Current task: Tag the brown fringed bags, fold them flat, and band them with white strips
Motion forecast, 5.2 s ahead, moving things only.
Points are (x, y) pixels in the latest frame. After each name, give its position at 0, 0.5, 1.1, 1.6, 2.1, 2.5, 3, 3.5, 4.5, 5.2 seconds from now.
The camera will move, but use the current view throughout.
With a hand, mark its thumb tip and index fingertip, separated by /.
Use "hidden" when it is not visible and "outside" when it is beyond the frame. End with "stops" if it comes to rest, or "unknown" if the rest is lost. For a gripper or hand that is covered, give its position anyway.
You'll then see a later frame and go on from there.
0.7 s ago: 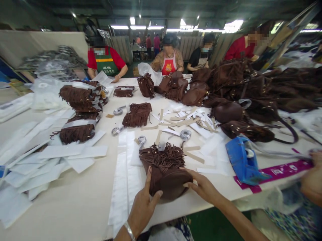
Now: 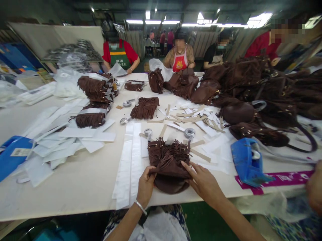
left hand: (157, 171)/(157, 169) (164, 182)/(162, 180) (159, 184)/(163, 183) (158, 186)/(152, 183) (151, 186)/(147, 178) (148, 185)/(153, 183) (150, 185)/(154, 178) (161, 196)/(165, 181) (189, 193)/(193, 184) (183, 192)/(188, 191)
right hand: (189, 177)/(182, 162) (182, 173)/(170, 165) (176, 196)/(169, 184) (169, 202)/(165, 189) (145, 147)/(149, 149) (147, 144)/(151, 146) (149, 142)/(152, 145) (163, 176)/(162, 163) (182, 144)/(185, 149) (183, 142)/(185, 148)

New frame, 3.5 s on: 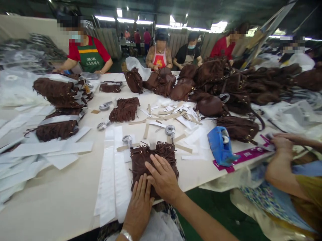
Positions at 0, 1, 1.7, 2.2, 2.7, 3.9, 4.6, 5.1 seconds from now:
brown fringed bag: (152, 167) (156, 168) (158, 166) (157, 166) (157, 166) (166, 170) (120, 133) (104, 165)
left hand: (150, 196)/(152, 181) (176, 187)/(179, 177) (170, 188)/(174, 185) (169, 190)/(177, 180) (138, 178)/(134, 170) (150, 174)/(147, 164) (86, 130)/(84, 122) (87, 173)/(85, 171)
right hand: (149, 177)/(147, 163) (165, 141)/(169, 146) (167, 139)/(169, 145) (181, 146)/(181, 145) (172, 167)/(177, 170) (180, 160)/(179, 161) (143, 117)/(143, 117) (122, 153)/(125, 155)

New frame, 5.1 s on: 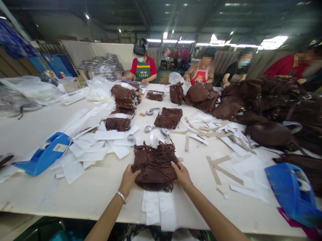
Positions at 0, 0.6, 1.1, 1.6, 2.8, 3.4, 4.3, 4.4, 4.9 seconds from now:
brown fringed bag: (154, 166) (158, 165) (158, 163) (157, 164) (163, 164) stops
white foam sheet: hidden hidden (176, 169) (205, 165) (208, 168) stops
left hand: (142, 168)/(139, 165) (141, 167)/(134, 157) (158, 185)/(162, 171) (155, 184)/(166, 171) (169, 177)/(171, 177) (166, 170)/(162, 159) (164, 178)/(162, 169) (158, 174)/(150, 163) (165, 163)/(161, 154)
right hand: (173, 161)/(171, 162) (186, 160)/(183, 162) (178, 161)/(179, 160) (212, 166)/(214, 164) (173, 170)/(169, 170) (174, 178)/(169, 176) (171, 162)/(175, 153) (179, 159)/(187, 151) (166, 164)/(165, 156)

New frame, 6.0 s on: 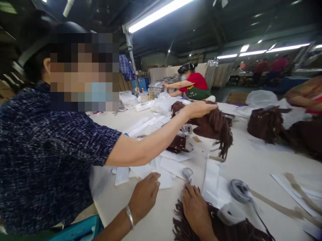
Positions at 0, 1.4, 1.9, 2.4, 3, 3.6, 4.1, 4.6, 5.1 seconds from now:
brown fringed bag: (219, 226) hidden hidden hidden outside stops
brown and white hang tag: hidden hidden (143, 138) (128, 127) (186, 226) outside outside outside outside
left hand: (158, 183)/(162, 176) (148, 148)/(146, 149) (145, 133)/(143, 133) (128, 124)/(128, 125) (186, 228)/(192, 226) (173, 217)/(177, 198) (177, 234)/(179, 237) (186, 236)/outside (190, 229)/(189, 239)

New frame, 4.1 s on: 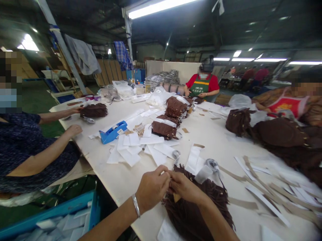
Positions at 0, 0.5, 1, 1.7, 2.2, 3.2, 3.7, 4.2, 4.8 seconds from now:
brown fringed bag: (199, 204) (199, 204) (199, 204) (198, 209) (197, 209) (196, 209) (197, 210) (192, 201) (195, 208)
brown and white hang tag: (177, 197) (181, 182) (180, 185) (174, 184) (174, 183) (168, 186) (164, 187) (159, 188) (168, 196)
left hand: (168, 179)/(169, 181) (174, 176)/(175, 180) (176, 178)/(175, 183) (178, 163)/(176, 161) (174, 166)/(172, 164) (172, 161)/(168, 164) stops
right hand: (166, 181)/(168, 186) (181, 189)/(181, 170) (179, 183)/(179, 190) (180, 172)/(179, 172) (182, 171)/(181, 170) (171, 169)/(173, 173) unknown

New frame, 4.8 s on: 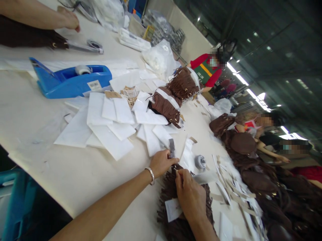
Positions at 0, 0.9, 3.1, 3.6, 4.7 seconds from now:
brown fringed bag: (185, 208) (184, 210) (185, 196) (190, 192) (190, 196)
brown and white hang tag: (173, 210) (171, 207) hidden (185, 176) (180, 180)
left hand: (179, 160)/(169, 161) (178, 160)/(169, 161) (178, 158)/(175, 156) stops

